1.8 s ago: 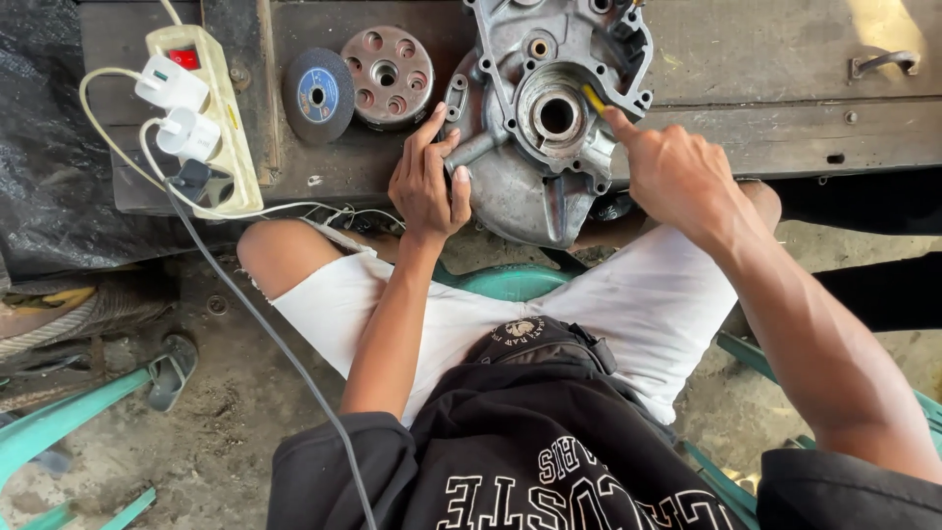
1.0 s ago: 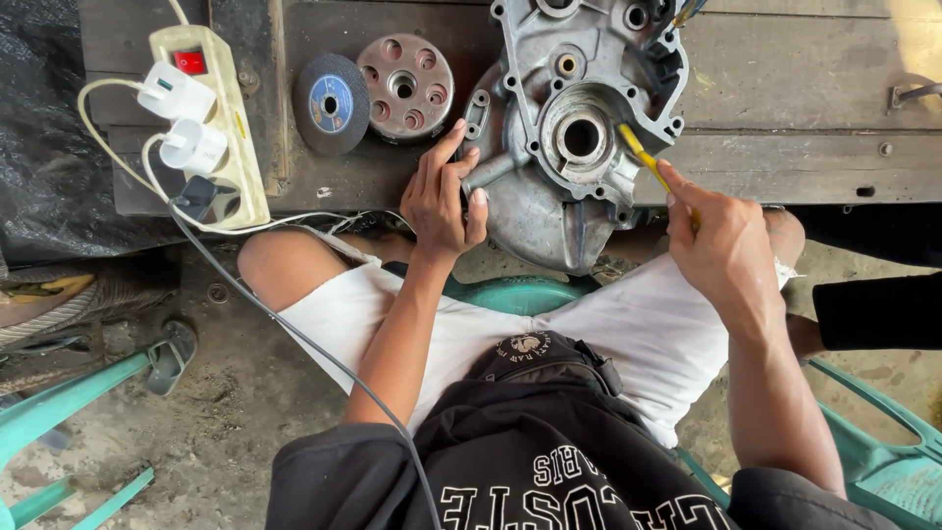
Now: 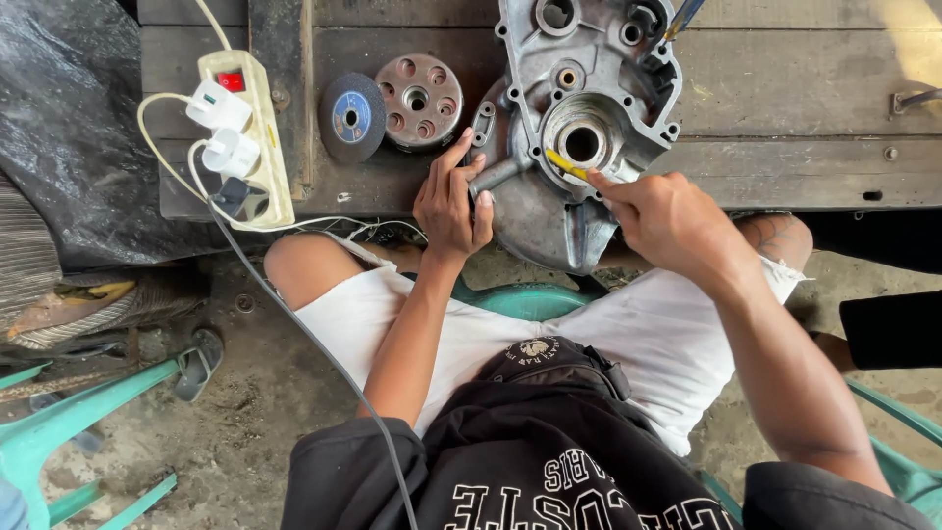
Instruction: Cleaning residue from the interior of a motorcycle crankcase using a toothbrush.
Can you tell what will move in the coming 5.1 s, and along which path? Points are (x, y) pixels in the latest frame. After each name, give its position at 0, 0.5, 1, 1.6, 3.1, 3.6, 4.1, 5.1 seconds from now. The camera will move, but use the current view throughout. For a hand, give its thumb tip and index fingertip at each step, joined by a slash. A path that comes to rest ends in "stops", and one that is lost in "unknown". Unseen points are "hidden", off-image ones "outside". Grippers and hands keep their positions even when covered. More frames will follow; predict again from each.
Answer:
yellow toothbrush: (575, 171) (590, 130) (611, 128) (580, 140) (600, 123) (624, 131) (614, 124) (624, 133)
right hand: (621, 209)/(597, 193) (623, 173)/(606, 154) (647, 171)/(628, 147) (628, 178)/(611, 166) (643, 169)/(615, 139) (670, 162)/(643, 142) (666, 155)/(634, 133) (673, 175)/(645, 146)

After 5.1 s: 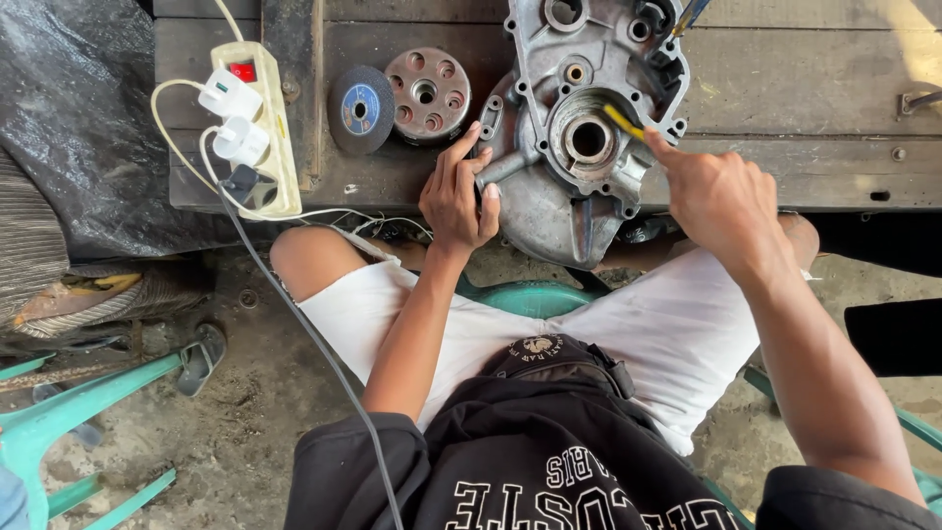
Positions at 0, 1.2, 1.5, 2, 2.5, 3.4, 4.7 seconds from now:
yellow toothbrush: (631, 128) (627, 148) (617, 126) (620, 137) (621, 132) (633, 149) (577, 141)
right hand: (680, 170)/(652, 142) (659, 203)/(639, 161) (650, 176)/(630, 138) (647, 192)/(630, 149) (653, 184)/(628, 148) (669, 196)/(648, 162) (631, 179)/(600, 155)

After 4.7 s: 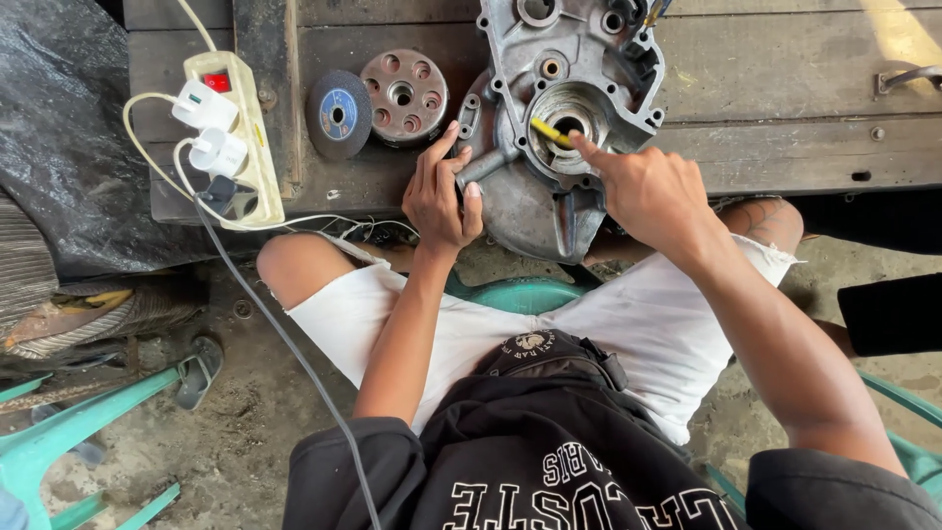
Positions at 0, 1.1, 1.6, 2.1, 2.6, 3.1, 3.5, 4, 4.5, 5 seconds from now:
yellow toothbrush: (558, 137) (620, 137) (620, 144) (597, 120) (610, 146) (590, 164) (598, 155) (597, 161) (594, 137) (590, 126)
left hand: (470, 182)/(475, 160) (608, 266)/(562, 189) (582, 238)/(579, 169) (569, 251)/(574, 169) (573, 246)/(573, 168) (571, 237)/(560, 166) stops
right hand: (613, 173)/(582, 150) (650, 186)/(628, 144) (648, 202)/(629, 158) (637, 170)/(607, 132) (645, 206)/(624, 160) (619, 230)/(603, 183) (628, 224)/(612, 178) (627, 218)/(610, 178) (623, 198)/(605, 155) (623, 184)/(601, 141)

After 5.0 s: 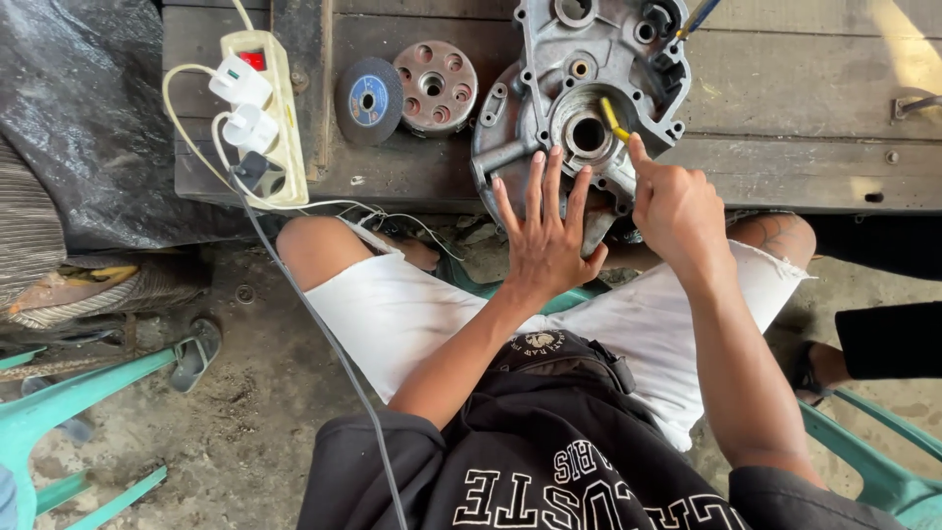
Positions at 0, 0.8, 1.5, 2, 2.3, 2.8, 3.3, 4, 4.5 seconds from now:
yellow toothbrush: (617, 128) (623, 142) (617, 118) (614, 119) (610, 118) (581, 141) (577, 148) (591, 123) (592, 121)
right hand: (647, 188)/(627, 144) (645, 203)/(632, 159) (653, 177)/(627, 137) (655, 177)/(624, 129) (656, 173)/(619, 134) (630, 170)/(611, 172) (628, 187)/(601, 175) (633, 164)/(607, 154) (626, 153)/(608, 149)

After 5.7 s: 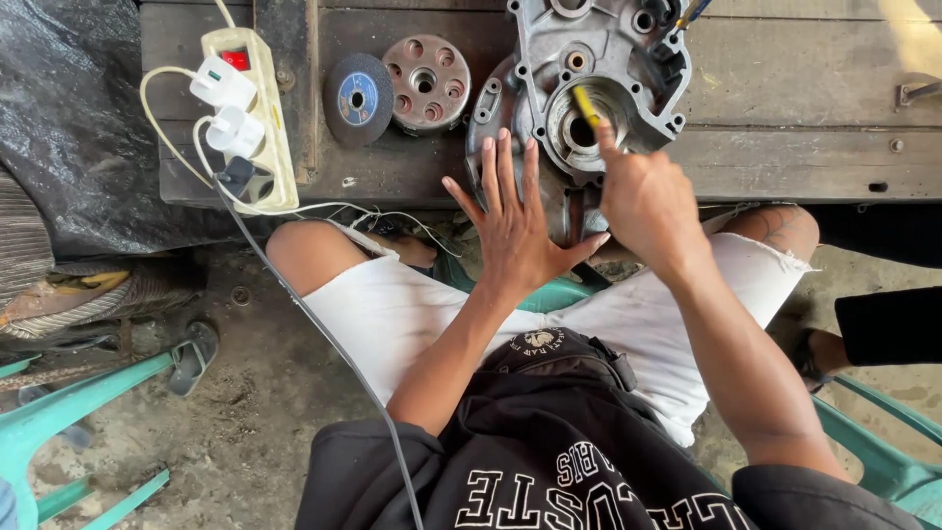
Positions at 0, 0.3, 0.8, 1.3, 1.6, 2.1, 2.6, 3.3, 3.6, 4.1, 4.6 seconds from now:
yellow toothbrush: (590, 113) (610, 112) (608, 112) (607, 111) (637, 133) (628, 142) (631, 131) (621, 139) (618, 148) (585, 162) (598, 164)
right hand: (613, 173)/(600, 131) (644, 172)/(627, 123) (650, 166)/(621, 127) (654, 169)/(622, 126) (675, 197)/(649, 144) (660, 202)/(646, 152) (652, 194)/(640, 135) (653, 211)/(629, 144) (672, 205)/(633, 162) (651, 186)/(602, 167) (642, 191)/(618, 166)

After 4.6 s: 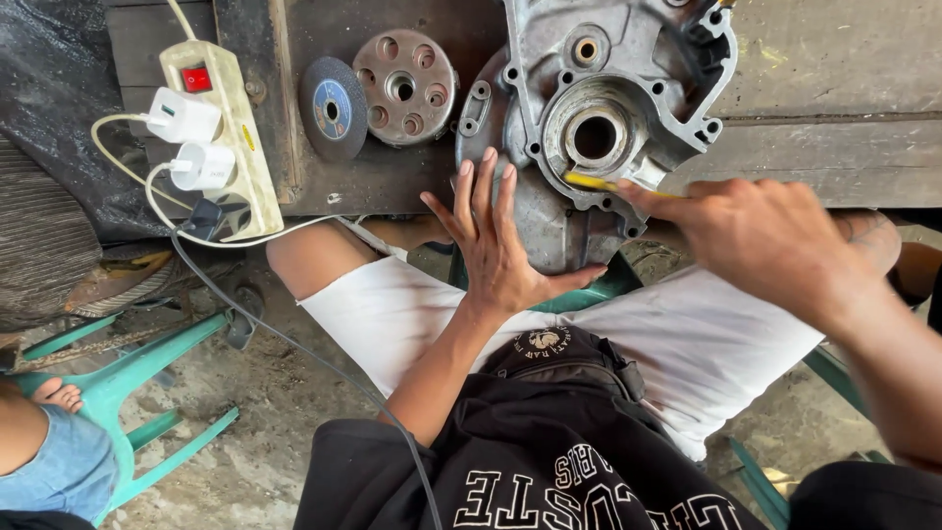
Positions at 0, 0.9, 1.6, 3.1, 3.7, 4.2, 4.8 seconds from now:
yellow toothbrush: (603, 184) (652, 169) (587, 170) (609, 146) (626, 178) (612, 158) (614, 156)
left hand: (607, 271)/(508, 169) (560, 241)/(526, 184) stops
right hand: (653, 222)/(629, 184) (754, 194)/(683, 168) (680, 191)/(612, 161) (668, 212)/(625, 165) (690, 251)/(647, 194) (672, 234)/(628, 173) (679, 237)/(634, 174)

